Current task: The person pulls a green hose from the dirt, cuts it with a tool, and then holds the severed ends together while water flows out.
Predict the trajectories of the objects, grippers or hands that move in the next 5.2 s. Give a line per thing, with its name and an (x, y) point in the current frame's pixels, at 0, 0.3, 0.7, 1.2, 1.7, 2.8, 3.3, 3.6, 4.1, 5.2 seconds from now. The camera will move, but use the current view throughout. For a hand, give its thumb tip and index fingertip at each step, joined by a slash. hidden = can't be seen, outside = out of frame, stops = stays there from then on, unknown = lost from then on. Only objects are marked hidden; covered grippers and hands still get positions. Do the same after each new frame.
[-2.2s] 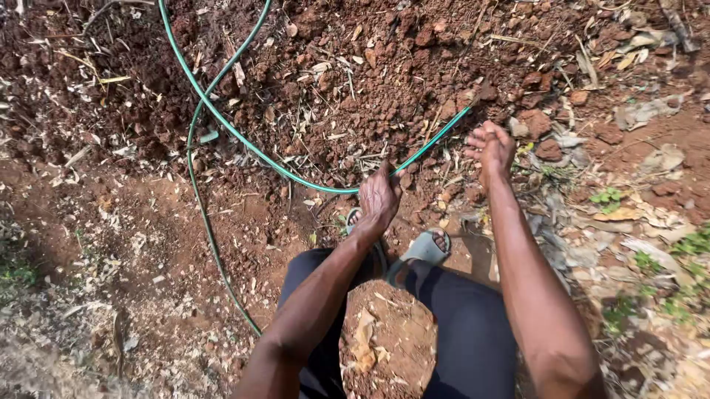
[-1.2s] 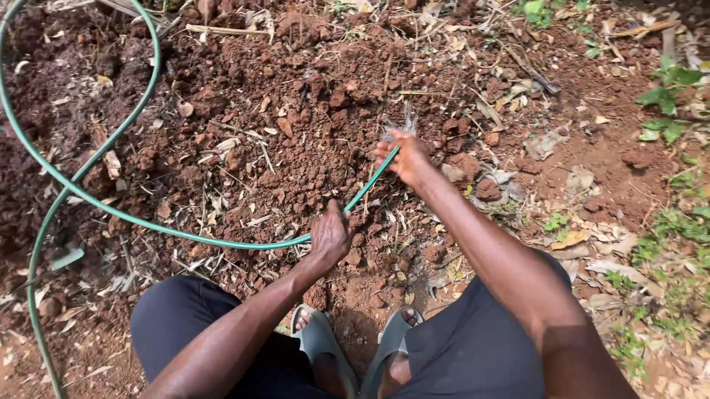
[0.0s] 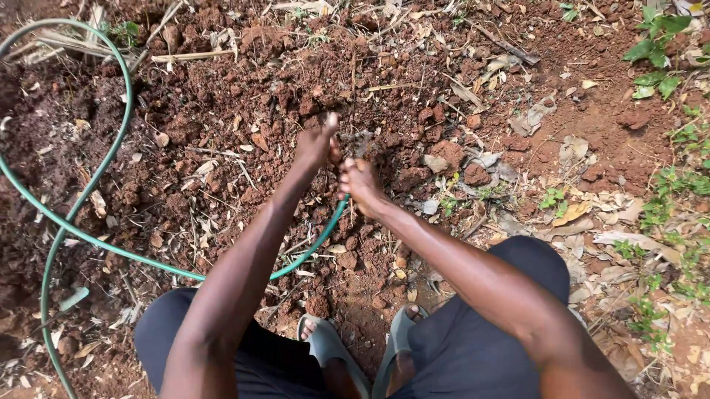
green garden hose: (144, 260) (164, 279) (173, 280) (174, 261) (183, 217) (201, 249) (200, 246) (203, 243) (201, 250) (200, 252)
left hand: (332, 120)/(333, 145) (352, 224)/(360, 254) (356, 219)/(355, 247) (363, 210)/(352, 229) (343, 218)/(323, 235) (364, 214)/(355, 215) (365, 212)/(356, 213) (369, 211)/(363, 210) (363, 216)/(357, 212) (360, 216)/(354, 221)
right hand: (347, 162)/(340, 170) (375, 184)/(367, 189) (375, 182)/(361, 184) (373, 178)/(358, 183) (413, 117)/(403, 122) (397, 147)/(425, 110) (404, 141)/(431, 108) (411, 140)/(435, 108) (397, 153)/(425, 122) (375, 158)/(406, 125)

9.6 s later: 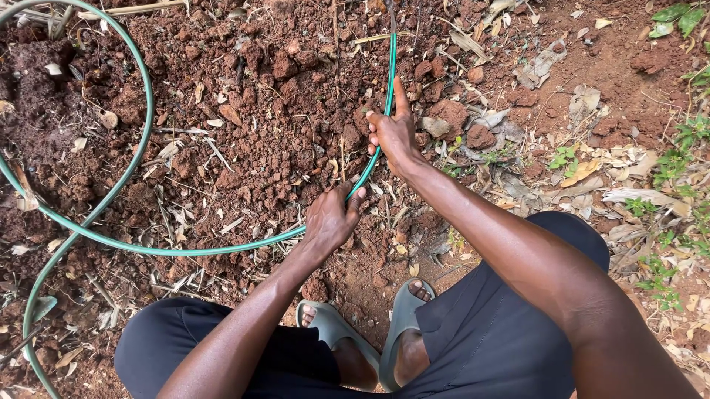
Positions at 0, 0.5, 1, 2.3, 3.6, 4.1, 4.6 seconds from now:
left hand: (361, 191)/(354, 196) (360, 191)/(353, 194) (362, 191)/(355, 194) (366, 189)/(355, 211) (372, 197)/(364, 219) (367, 190)/(360, 171) (370, 193)/(362, 181)
right hand: (370, 119)/(402, 77) (370, 118)/(401, 77) (373, 118)/(405, 78) (376, 127)/(412, 89) (363, 149)/(401, 116) (362, 141)/(395, 109) (369, 136)/(404, 108)

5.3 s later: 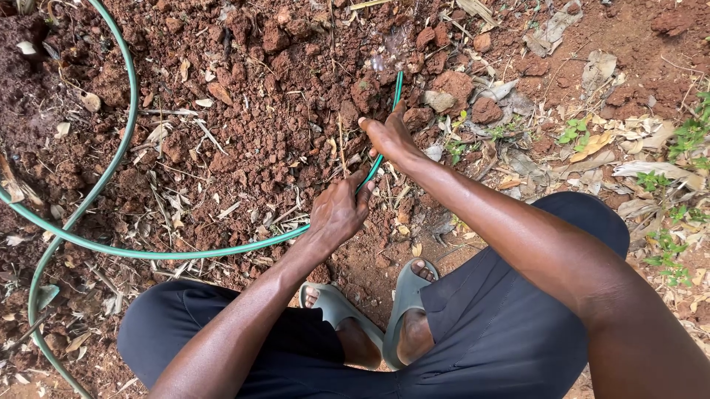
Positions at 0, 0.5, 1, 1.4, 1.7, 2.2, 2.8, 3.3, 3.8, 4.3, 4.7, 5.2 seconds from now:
green garden hose: (189, 255) (189, 257) (190, 256) (190, 256) (187, 268) (187, 287) (185, 287) (179, 284) (180, 270) (184, 276) (191, 287) (185, 271)
left hand: (370, 184)/(364, 175) (367, 185)/(363, 176) (371, 184)/(366, 172) (376, 189)/(370, 177) (374, 207)/(369, 211) (372, 212)/(360, 236) (375, 217)/(363, 244) (363, 193)/(353, 223) (354, 163)/(346, 193) (366, 191)/(360, 220) (371, 214)/(362, 242) (360, 171)/(350, 202)
right hand: (361, 124)/(404, 101) (367, 131)/(406, 100) (375, 108)/(416, 82) (386, 97)/(418, 79) (414, 59)/(402, 71) (386, 82)/(383, 90) (402, 42)/(405, 50) (385, 53)/(381, 79) (352, 124)/(360, 142) (398, 31)/(407, 45) (397, 31)/(403, 40) (351, 85)/(361, 113)

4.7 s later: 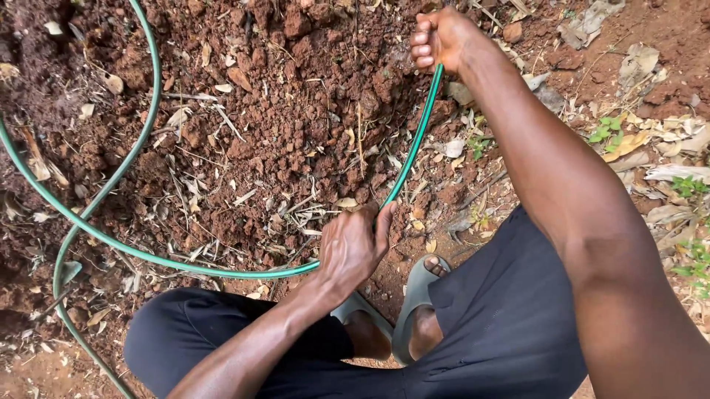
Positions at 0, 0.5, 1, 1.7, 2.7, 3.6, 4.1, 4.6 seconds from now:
green garden hose: (205, 270) (199, 255) (200, 242) (205, 267) (214, 250) (203, 311) (206, 351) (205, 347)
left hand: (388, 205)/(377, 234) (377, 161)/(366, 193) (372, 141)/(367, 165) (388, 196)/(374, 222) (407, 192)/(384, 176) (392, 195)/(412, 245) (405, 240)/(385, 248) (410, 238)/(386, 250)
right hand: (421, 16)/(428, 25) (373, 70)/(382, 101) (384, 80)/(372, 89) (430, 21)/(425, 29) (414, 108)/(440, 60) (380, 152)/(386, 113) (372, 184)/(374, 146) (371, 185)/(366, 167)

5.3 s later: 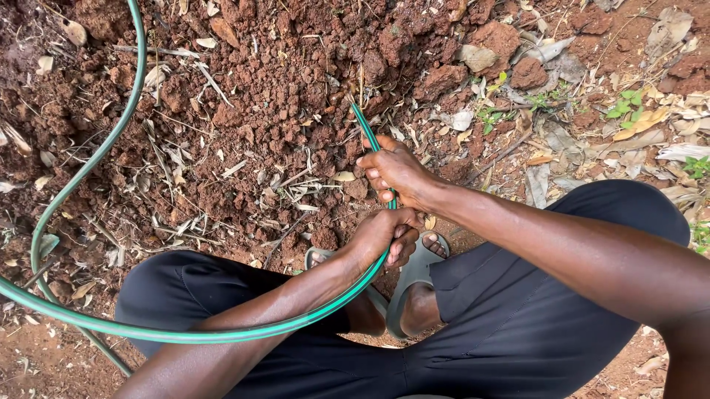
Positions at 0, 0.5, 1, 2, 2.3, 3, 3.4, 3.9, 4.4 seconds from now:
green garden hose: (194, 337) (198, 320) (201, 303) (204, 290) (203, 292) (204, 289) (205, 288) (207, 290) (205, 301)
left hand: (417, 220)/(396, 231) (421, 222)/(394, 231) (422, 209)/(392, 217) (433, 206)/(405, 212) (430, 207)/(401, 214) (432, 204)/(404, 212) (433, 199)/(403, 209) (435, 203)/(406, 213) (426, 214)/(403, 224)
right hand: (362, 163)/(362, 148) (387, 149)/(388, 137) (405, 134)/(404, 124) (415, 99)/(419, 108) (425, 90)/(429, 102) (439, 84)/(440, 97) (455, 64)/(452, 85) (444, 78)/(439, 90) (417, 111)/(418, 121)

